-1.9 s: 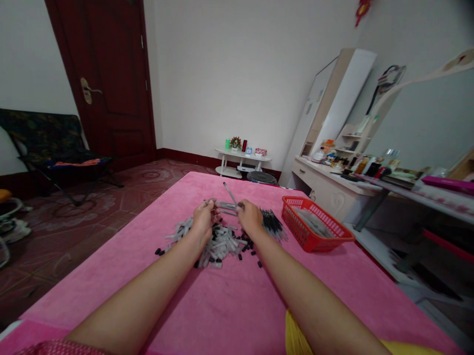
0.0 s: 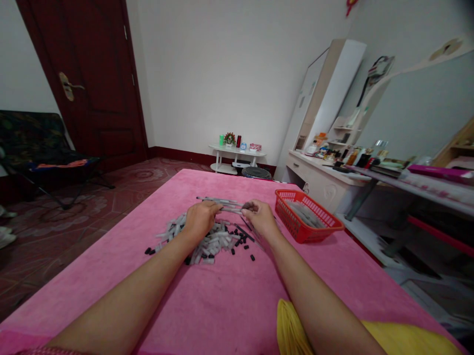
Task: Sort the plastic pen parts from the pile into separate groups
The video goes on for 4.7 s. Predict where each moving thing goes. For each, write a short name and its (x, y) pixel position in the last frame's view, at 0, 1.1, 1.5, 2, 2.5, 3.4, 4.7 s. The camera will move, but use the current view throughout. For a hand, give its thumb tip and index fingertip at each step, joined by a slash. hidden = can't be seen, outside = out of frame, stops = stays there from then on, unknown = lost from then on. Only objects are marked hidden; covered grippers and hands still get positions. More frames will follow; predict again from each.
translucent grey pen barrel: (225, 208) (226, 210) (226, 210) (226, 211) (226, 210) (221, 198) (294, 181)
left hand: (219, 214)/(224, 209) (218, 212)/(225, 209) (217, 212)/(223, 210) (216, 213)/(223, 211) (212, 213)/(220, 209) (227, 203)/(227, 200) (230, 207)/(229, 210)

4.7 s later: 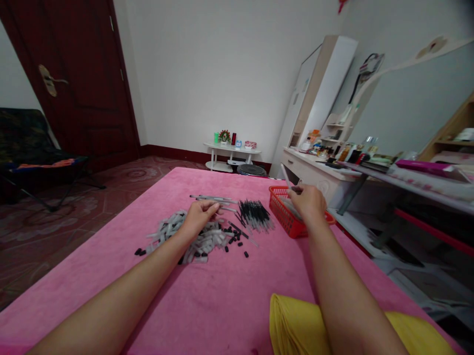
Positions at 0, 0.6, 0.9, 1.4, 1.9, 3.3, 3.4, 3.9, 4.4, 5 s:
translucent grey pen barrel: hidden hidden (223, 202) (214, 190) (207, 193) (222, 209) stops
left hand: (222, 204)/(222, 207) (210, 197)/(210, 199) (211, 197)/(211, 200) (218, 197)/(223, 194) (220, 201)/(219, 203) (210, 212)/(217, 209) (210, 212)/(217, 209) (209, 213)/(216, 211) stops
right hand: (288, 190)/(291, 190) (236, 209)/(233, 204) (233, 210)/(232, 209) (220, 208)/(220, 213) (219, 214)/(217, 216) (237, 210)/(237, 213) (236, 211)/(236, 209) (238, 210)/(238, 217) (235, 215)/(236, 214) (235, 216)/(236, 215)

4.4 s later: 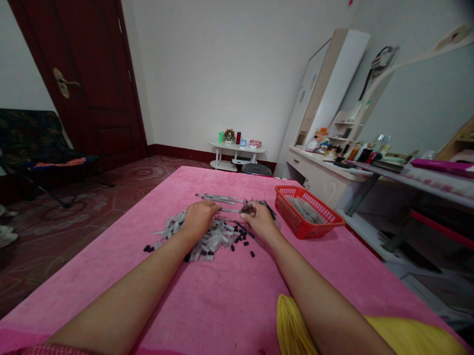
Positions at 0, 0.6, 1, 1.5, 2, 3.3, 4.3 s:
translucent grey pen barrel: (227, 210) (228, 211) (228, 211) (227, 211) (220, 197) stops
left hand: (215, 212)/(221, 210) (216, 213)/(220, 212) (215, 212)/(220, 212) (213, 213)/(221, 211) (205, 208)/(214, 200) (210, 206)/(216, 201) (212, 207)/(217, 202)
right hand: (241, 214)/(242, 213) (241, 215)/(242, 215) (241, 215)/(242, 215) (243, 214)/(243, 217) (238, 218)/(234, 213) (251, 219)/(255, 217) unknown

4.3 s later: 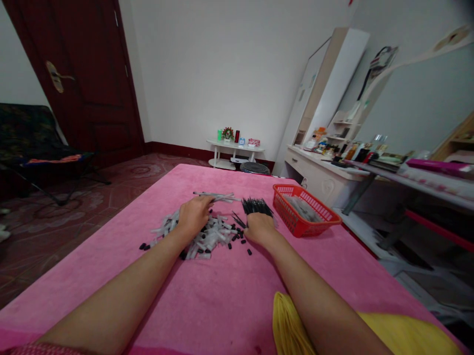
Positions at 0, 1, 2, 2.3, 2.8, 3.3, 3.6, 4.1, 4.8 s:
translucent grey pen barrel: (221, 197) (222, 198) (236, 200) (228, 196) (219, 190) (189, 171) (176, 173) (212, 192) (294, 183)
black pen refill: hidden hidden hidden hidden (233, 200) (217, 198) (253, 208) hidden hidden
left hand: (209, 205)/(215, 199) (211, 205)/(216, 200) (232, 207)/(234, 209) (223, 200)/(224, 200) (223, 194)/(224, 193) (198, 175)/(197, 178) (186, 173)/(186, 178) (222, 194)/(219, 197) (231, 209)/(231, 211)

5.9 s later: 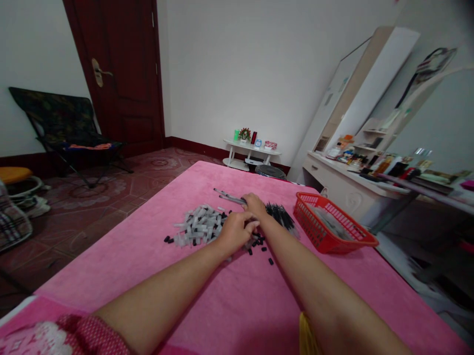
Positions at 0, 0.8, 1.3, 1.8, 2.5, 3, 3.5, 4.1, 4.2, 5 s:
translucent grey pen barrel: (234, 199) (251, 196) (241, 192) (241, 190) (238, 191) (231, 182) (249, 206) (247, 208) stops
left hand: (258, 223)/(260, 227) (260, 219)/(262, 223) (252, 197)/(256, 201) (252, 199)/(249, 200) (248, 200)/(246, 200) (235, 192)/(236, 191) (234, 210)/(243, 205) stops
right hand: (243, 206)/(242, 201) (255, 201)/(252, 204) (253, 205)/(251, 217) (250, 208)/(252, 220) (249, 209)/(250, 222) (238, 224)/(237, 219) (265, 204)/(263, 216) (263, 212)/(263, 214) (262, 212)/(262, 213) (262, 213)/(262, 219)

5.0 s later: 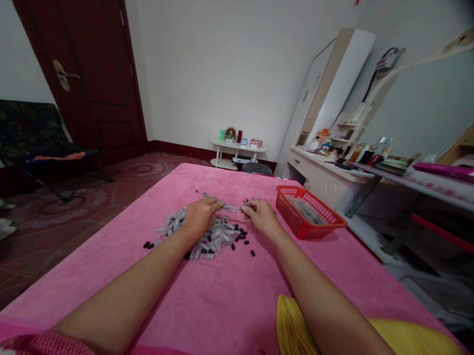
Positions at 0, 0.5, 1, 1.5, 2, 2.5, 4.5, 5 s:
translucent grey pen barrel: (230, 207) (229, 208) (229, 208) (229, 209) (228, 206) (228, 195) (277, 178) hidden
left hand: (212, 211)/(224, 206) (213, 211)/(224, 206) (213, 211)/(224, 207) (213, 212)/(224, 208) (210, 213)/(222, 206) (219, 197)/(217, 179) (230, 201)/(230, 200) (211, 199)/(213, 197)
right hand: (242, 208)/(242, 214) (240, 211)/(241, 209) (242, 208)/(244, 215) (243, 211)/(243, 212) (248, 204)/(248, 201) (244, 206)/(247, 207) (281, 189)/(282, 196) (245, 215)/(242, 216)

